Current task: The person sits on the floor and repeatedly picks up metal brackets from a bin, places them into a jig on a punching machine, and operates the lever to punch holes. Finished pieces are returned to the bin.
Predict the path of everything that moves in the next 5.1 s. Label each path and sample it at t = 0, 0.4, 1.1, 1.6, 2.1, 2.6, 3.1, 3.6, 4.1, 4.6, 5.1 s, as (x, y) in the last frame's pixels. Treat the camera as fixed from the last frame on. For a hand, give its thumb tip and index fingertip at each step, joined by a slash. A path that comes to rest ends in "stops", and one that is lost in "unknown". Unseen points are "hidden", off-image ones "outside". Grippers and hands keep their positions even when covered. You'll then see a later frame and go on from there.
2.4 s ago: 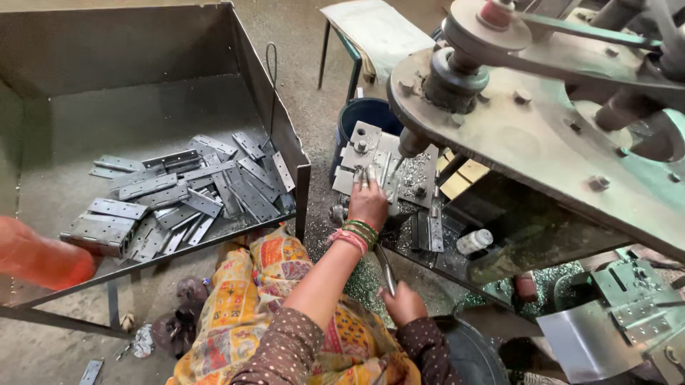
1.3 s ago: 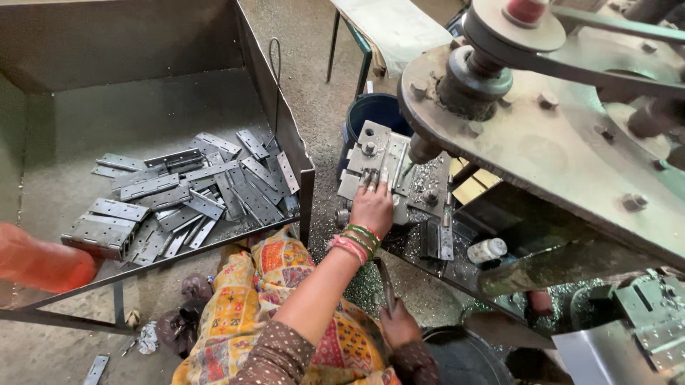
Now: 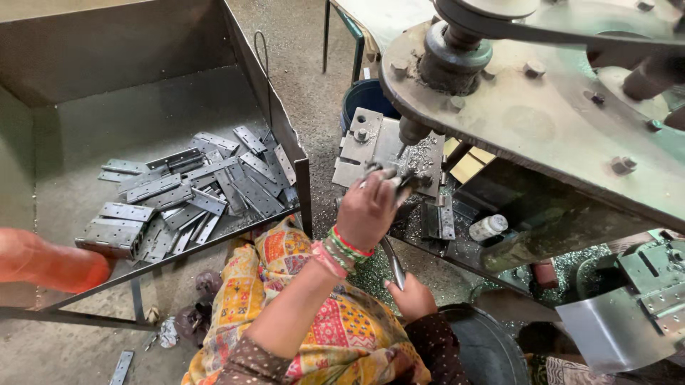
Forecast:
steel hinge with holes: (394, 183) (360, 158) (381, 169) (383, 173) (384, 159) (386, 150) (385, 142) (389, 133) (388, 127) stops
steel hinge with holes: (207, 201) (207, 201) (207, 201) (207, 201) (207, 201) (207, 201) (207, 201) (207, 201) (205, 188) (178, 175) (200, 194)
metal machine lever handle: (394, 264) (395, 263) (386, 270) (381, 270) (390, 264) (391, 263) (384, 269) (382, 267) (412, 253) (407, 248) (399, 256)
left hand: (398, 193)/(389, 188) (378, 187)/(364, 165) (382, 197)/(375, 185) (376, 191)/(374, 183) (377, 185)/(373, 179) (378, 182)/(375, 178) (378, 182)/(375, 174) (377, 176)/(379, 169) (222, 197)/(203, 193) (190, 195)/(166, 174) (187, 204)/(183, 199)
right hand: (386, 282)/(402, 287) (387, 280)/(403, 286) (383, 284)/(392, 281) (378, 281)/(390, 275) (378, 283)/(391, 287) (379, 283)/(393, 284) (381, 280)/(392, 277) (379, 283)/(389, 277) (403, 267)/(421, 272) (394, 262)/(412, 269) (387, 267)/(406, 272)

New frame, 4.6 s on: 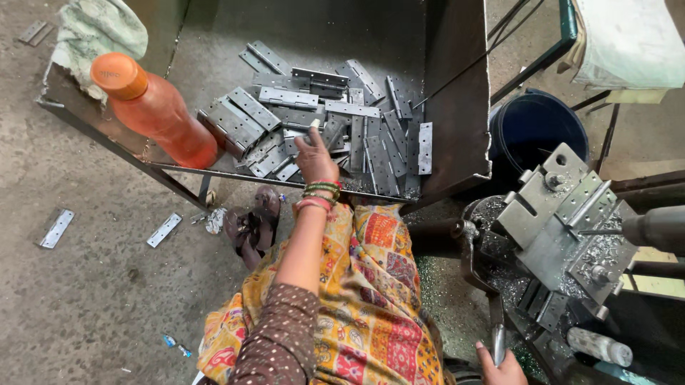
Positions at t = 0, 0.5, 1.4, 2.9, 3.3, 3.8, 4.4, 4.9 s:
steel hinge with holes: (317, 124) (332, 165) (582, 316) (606, 259) (604, 248) (619, 255) (629, 384) (554, 249)
metal machine lever handle: (498, 337) (489, 345) (485, 354) (467, 350) (476, 343) (470, 346) (487, 356) (487, 357)
left hand: (322, 157)/(313, 123) (320, 171)/(318, 164) (545, 319)/(533, 299) (553, 276)/(553, 262) (547, 261)/(538, 257) (565, 259)/(556, 254) (592, 368)/(590, 352) (545, 275)/(560, 258)
right hand: (476, 342)/(488, 359) (472, 349)/(485, 363) (469, 367)/(482, 378) (458, 358)/(468, 360) (448, 355)/(455, 366) (457, 360)/(466, 361) (471, 372)/(480, 381) (470, 370)/(480, 382)

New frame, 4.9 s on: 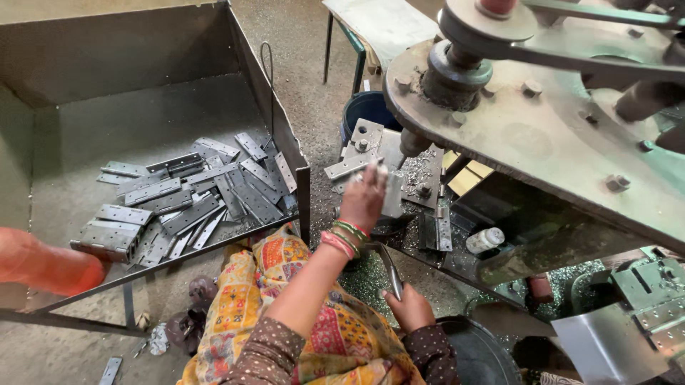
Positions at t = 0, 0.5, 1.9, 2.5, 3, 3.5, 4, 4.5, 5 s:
steel hinge with holes: (351, 166) (388, 192) (391, 162) (391, 150) (390, 151) (390, 146) stops
metal machine lever handle: (393, 276) (392, 275) (392, 276) (392, 277) (387, 283) (378, 287) (397, 297) stops
left hand: (375, 190)/(379, 173) (383, 216)/(375, 202) (380, 191)/(379, 189) (379, 183)/(378, 179) (375, 182)/(374, 182) (371, 190)/(371, 189) (224, 329)/(228, 305) outside/(231, 373) (172, 372)/(195, 348)
right hand: (384, 292)/(400, 299) (383, 291)/(401, 299) (376, 296)/(393, 299) (379, 296)/(393, 301) (376, 298)/(389, 298) (369, 293)/(384, 280) (383, 383)/(386, 345) outside outside

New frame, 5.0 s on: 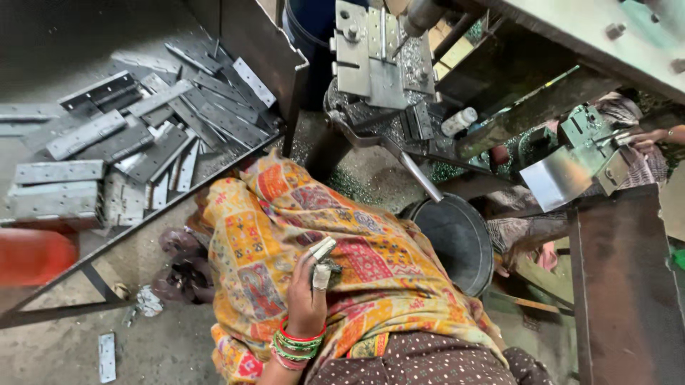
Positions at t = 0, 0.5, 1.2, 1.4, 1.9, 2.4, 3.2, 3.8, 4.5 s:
steel hinge with holes: (118, 144) (118, 144) (118, 144) (118, 144) (140, 131) (298, 152) (390, 209) (396, 208) (401, 215)
metal machine lever handle: (421, 178) (421, 178) (430, 155) (431, 153) (430, 154) (434, 163) stops
left hand: (324, 266)/(327, 246) (290, 261)/(292, 244) (224, 175)/(203, 147) (148, 109)/(141, 80) (153, 123)/(148, 111) (293, 165)/(292, 144) (420, 235)/(407, 211) (428, 244)/(408, 216) (426, 243)/(412, 221)
right hand: (466, 346)/(463, 326) (441, 309)/(443, 295) (437, 166)/(442, 151) (425, 163)/(427, 153) (427, 156)/(431, 151) (394, 174)/(399, 148) (413, 201)/(405, 196) (419, 206)/(412, 202) (427, 213)/(421, 207)

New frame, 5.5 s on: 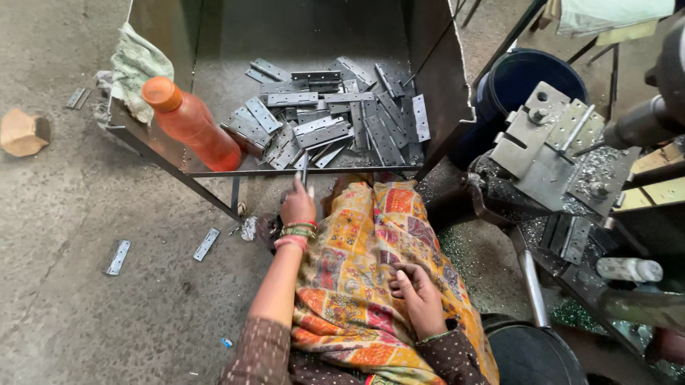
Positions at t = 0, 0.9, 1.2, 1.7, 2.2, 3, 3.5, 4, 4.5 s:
steel hinge with holes: (303, 171) (427, 263) (438, 290) (431, 304) (430, 303) (559, 179) (560, 174) (555, 164) (564, 156)
metal machine lever handle: (533, 287) (533, 287) (533, 287) (533, 287) (533, 287) (519, 282) (489, 263) (488, 263) (483, 264)
left hand: (310, 186)/(295, 173) (396, 275)/(407, 255) (418, 320)/(415, 273) (397, 311)/(408, 280) (401, 297)/(412, 280) (545, 212)/(551, 200) (539, 197)/(536, 188) (539, 189)/(532, 184) (541, 184)/(537, 178)
right hand: (402, 276)/(396, 270) (426, 275)/(425, 265) (441, 287)/(437, 283) (442, 303)/(443, 295) (456, 308)/(449, 292) (549, 293)/(572, 282) (488, 277)/(499, 288) (476, 278)/(489, 290) (481, 281)/(490, 286)

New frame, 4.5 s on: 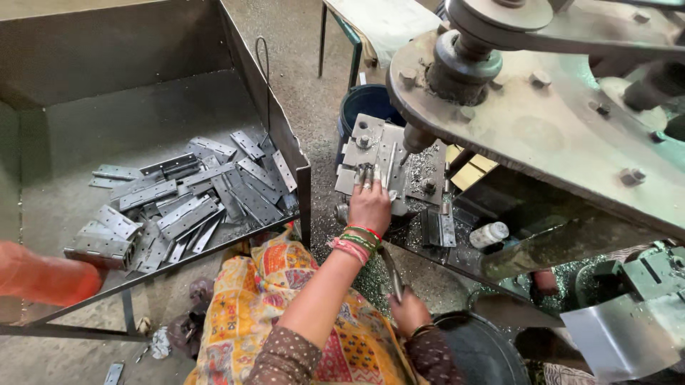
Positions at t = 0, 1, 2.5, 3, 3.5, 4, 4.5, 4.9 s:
steel hinge with holes: (389, 168) (391, 144) (387, 185) (387, 182) (390, 170) (394, 153) (395, 144) (386, 141)
left hand: (382, 196)/(379, 192) (383, 174)/(383, 171) (388, 207)/(382, 201) (383, 205)/(380, 197) (382, 197)/(380, 188) (386, 187)/(384, 177) (387, 177)/(384, 170) (358, 202)/(355, 189)

